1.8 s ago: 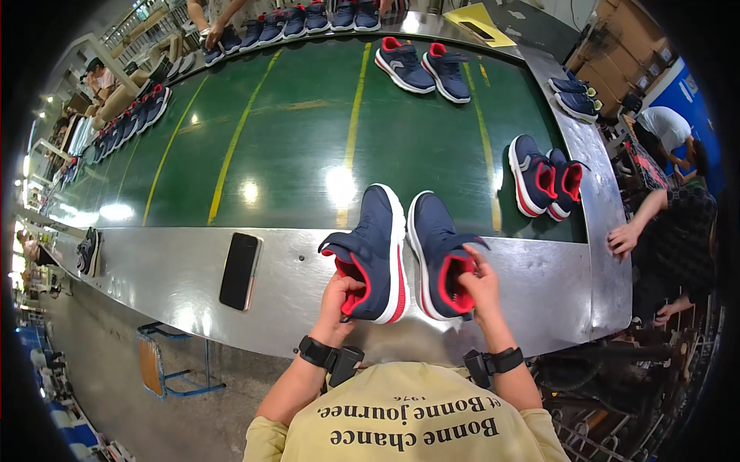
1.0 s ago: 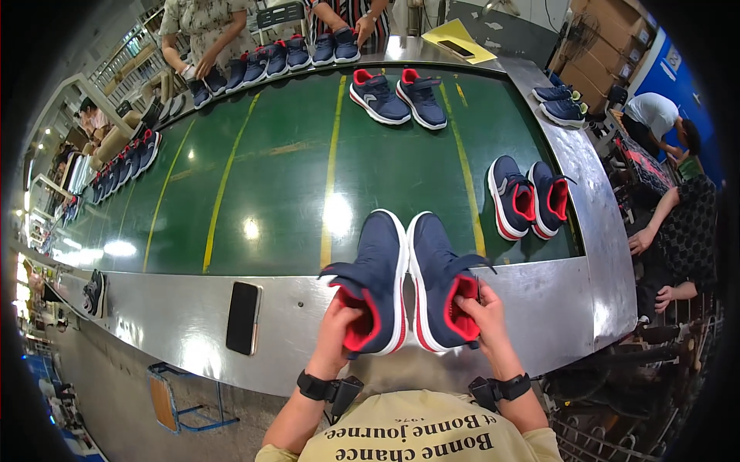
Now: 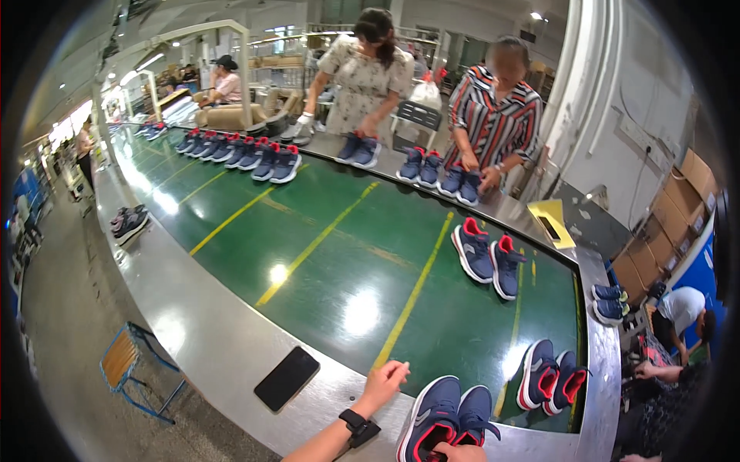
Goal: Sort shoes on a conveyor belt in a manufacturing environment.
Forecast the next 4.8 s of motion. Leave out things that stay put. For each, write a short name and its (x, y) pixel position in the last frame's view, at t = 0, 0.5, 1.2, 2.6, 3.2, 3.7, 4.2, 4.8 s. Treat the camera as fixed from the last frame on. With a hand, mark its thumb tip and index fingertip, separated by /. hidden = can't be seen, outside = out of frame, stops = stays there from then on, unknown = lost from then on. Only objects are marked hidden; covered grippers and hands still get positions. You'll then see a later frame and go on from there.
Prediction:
navy sneaker with red lining: (430, 420) (536, 305) (562, 284) stops
navy sneaker with red lining: (475, 418) (516, 338) (532, 275) stops
navy sneaker with red lining: (538, 374) (538, 374) (538, 374) (533, 372) (435, 424) (435, 424) (445, 428) (425, 407)
navy sneaker with red lining: (567, 382) (567, 382) (567, 382) (547, 371) (467, 416) (464, 418) (462, 424) (476, 422)
left hand: (407, 368)/(410, 374) (394, 374)/(389, 379) (390, 372)/(384, 377) (348, 322)/(352, 324) (417, 427)/(409, 401) (428, 417)/(414, 406) (437, 411)/(433, 383) (393, 416)/(411, 412)
right hand: outside/(438, 454) (540, 308)/(531, 316) (552, 337)/(548, 335) (509, 390)/(523, 380) outside/(425, 451) (500, 409)/(492, 412) (477, 422)/(498, 397) (470, 444)/(468, 430)

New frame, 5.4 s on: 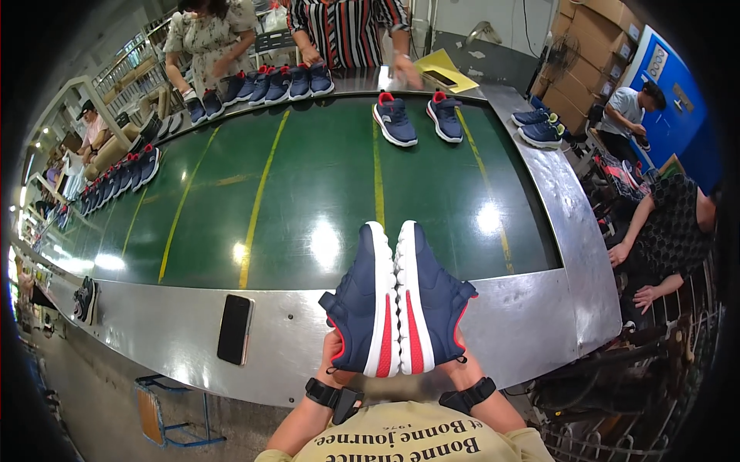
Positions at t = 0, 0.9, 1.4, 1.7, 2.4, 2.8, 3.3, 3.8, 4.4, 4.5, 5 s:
navy sneaker with red lining: (364, 300) (362, 298) (359, 294) (364, 311) (361, 323) (406, 262) (465, 113) (451, 108) stops
navy sneaker with red lining: (430, 298) (411, 289) (406, 289) (409, 300) (400, 296) (436, 292) (446, 140) (435, 115) stops
small black thread snips: hidden hidden hidden hidden (381, 347) (435, 225) (468, 128) (455, 178) (450, 295) (447, 301) (437, 298)
left hand: (346, 324)/(362, 312) (374, 321)/(379, 306) (371, 316)/(375, 301) (373, 326)/(377, 308) (372, 281)/(376, 282) (337, 310)/(331, 294) (338, 324)/(337, 318) (338, 316)/(338, 313) (336, 302)/(335, 300) stops
right hand: (444, 327)/(433, 315) (434, 317)/(436, 311) (388, 358)/(389, 329) (385, 375)/(387, 348) (386, 366)/(386, 342) (426, 290)/(430, 277) (469, 109)/(467, 110) (444, 153)/(443, 160) (439, 287)/(435, 282) (435, 290)/(430, 287) (403, 296)/(400, 289)

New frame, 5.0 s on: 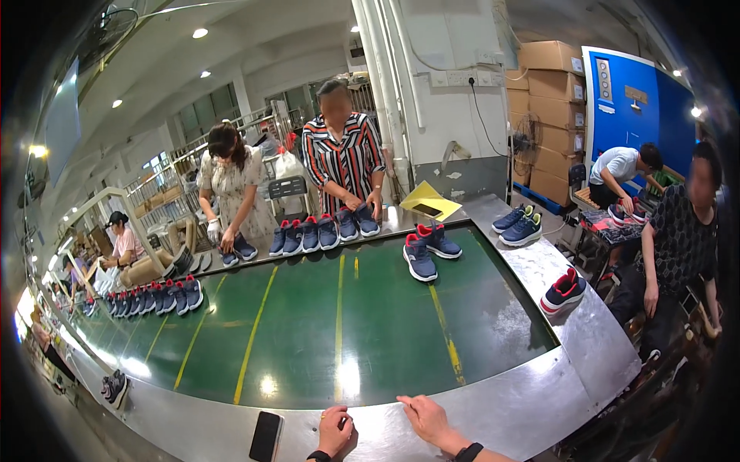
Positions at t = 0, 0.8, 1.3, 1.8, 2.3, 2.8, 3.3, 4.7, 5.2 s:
navy sneaker with red lining: (563, 292) (563, 292) (563, 292) (563, 292) (563, 292) (563, 292) (563, 292) (563, 292) (483, 324)
navy sneaker with red lining: hidden hidden hidden hidden hidden hidden (592, 297) (592, 297) (503, 304)
small black thread snips: (442, 406) (428, 404) (413, 412) (415, 410) (420, 410) (427, 406) (430, 403) hidden hidden
left hand: (351, 420)/(348, 418) (352, 396)/(360, 397) (368, 412)/(374, 414) (367, 410)/(373, 412) (373, 409)/(379, 414) (378, 408)/(383, 412) (381, 407)/(385, 410) (360, 412)/(368, 421) (366, 418)/(370, 426)
right hand: (406, 408)/(404, 403) (417, 410)/(419, 414) (406, 414)/(413, 418) (405, 412)/(407, 413) (411, 414)/(411, 412) (417, 414)/(417, 414) (420, 410)/(420, 410) (450, 376)/(448, 372) (491, 346)/(500, 330)

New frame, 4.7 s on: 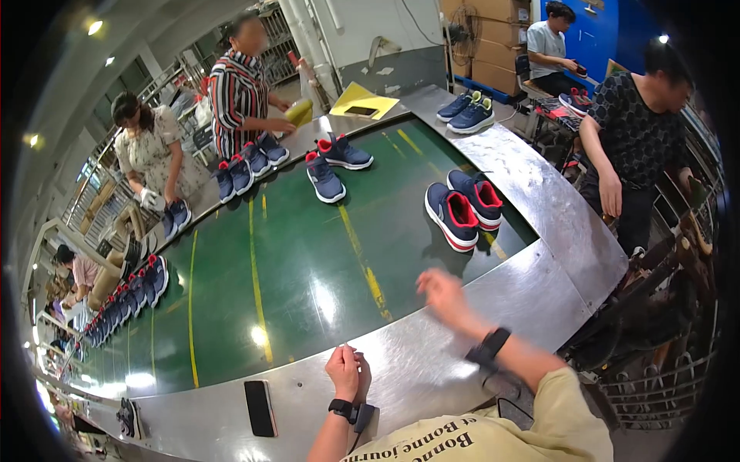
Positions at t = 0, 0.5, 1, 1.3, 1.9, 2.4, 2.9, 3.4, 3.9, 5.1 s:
navy sneaker with red lining: (451, 216) (447, 220) (372, 322) (360, 357) (343, 353) (353, 354) (350, 356) (366, 347) (365, 357) (371, 338)
navy sneaker with red lining: (476, 199) (470, 199) (400, 296) (378, 341) (415, 324) (417, 329) (417, 325) (406, 328) (423, 326) (397, 314)
small black thread snips: hidden hidden hidden (401, 374) hidden hidden hidden hidden (447, 311) (394, 367)
left hand: (345, 346)/(355, 352) (353, 350)/(360, 357) (357, 339)/(352, 335) (368, 363)/(347, 352) (339, 372)/(354, 358) (342, 378)/(356, 364) (336, 388)/(348, 369) (380, 378)/(357, 356) (343, 355)/(341, 346) (350, 380)/(350, 376)
right hand: (427, 286)/(423, 282) (463, 244)/(469, 226) (403, 340)/(407, 316) (394, 385)/(400, 367) (429, 330)/(410, 328) (436, 351)/(420, 344) (435, 340)/(421, 331) (421, 358)/(422, 325) (432, 318)/(430, 309) (396, 383)/(389, 361)

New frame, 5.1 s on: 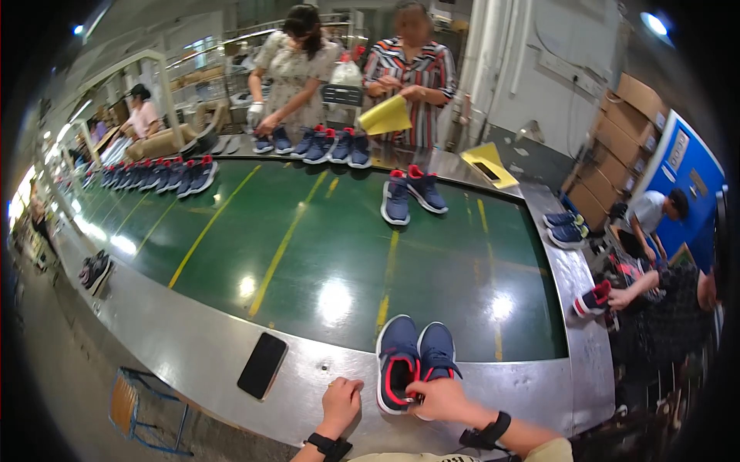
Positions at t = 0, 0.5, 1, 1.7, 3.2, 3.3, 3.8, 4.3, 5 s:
navy sneaker with red lining: (398, 364) (481, 252) (489, 232) (460, 210) stops
navy sneaker with red lining: (437, 356) (468, 292) (467, 222) (434, 208) stops
small black thread snips: (414, 400) hidden hidden hidden (432, 382) (434, 382) (443, 387) (451, 390) hidden
left hand: (359, 390)/(362, 386) (347, 397)/(349, 396) (344, 394)/(347, 392) (326, 375)/(326, 371) (335, 381)/(333, 375) (337, 380)/(335, 376) (339, 383)/(340, 381) (346, 385)/(349, 386) (346, 391)/(350, 390)
right hand: (408, 414)/(411, 392) (485, 254)/(489, 260) (491, 186)/(482, 186) (448, 366)/(441, 367) (433, 385)/(434, 382) (436, 387)/(436, 380) (444, 390)/(443, 381) (449, 388)/(449, 383) (501, 364)/(502, 355)

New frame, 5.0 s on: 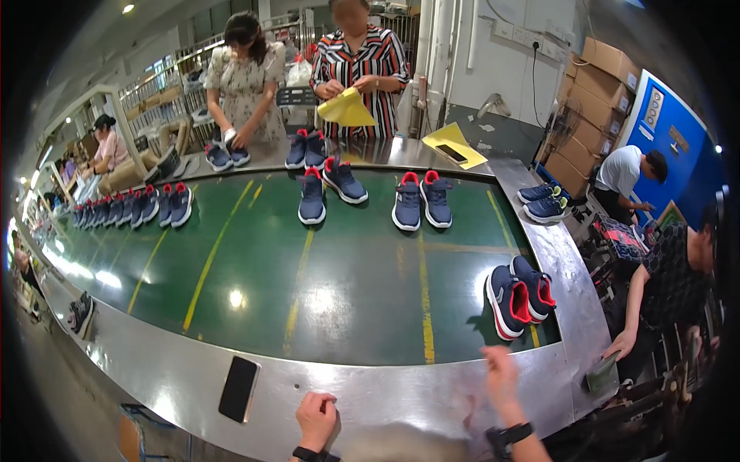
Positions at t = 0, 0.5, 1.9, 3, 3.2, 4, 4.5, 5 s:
navy sneaker with red lining: (506, 301) (504, 304) (369, 392) (367, 398) (371, 407) (371, 407) (371, 407) (369, 397)
navy sneaker with red lining: (533, 289) (533, 288) (407, 388) (406, 391) (415, 406) (410, 391) (408, 388) (409, 380)
small black thread snips: hidden hidden hidden (447, 414) (469, 395) (440, 400) (441, 398) hidden
left hand: (328, 402)/(332, 401) (329, 400)/(332, 399) (387, 394)/(376, 375) (364, 347)/(361, 338) (425, 387)/(419, 354) (405, 358)/(398, 353) (392, 342)/(393, 329) (357, 417)/(351, 409)
right hand: (487, 360)/(487, 351) (508, 336)/(520, 320) (401, 440)/(398, 422) (420, 425)/(425, 406) (446, 403)/(452, 390) (418, 407)/(425, 386) (420, 401)/(428, 386) (393, 446)/(392, 418)

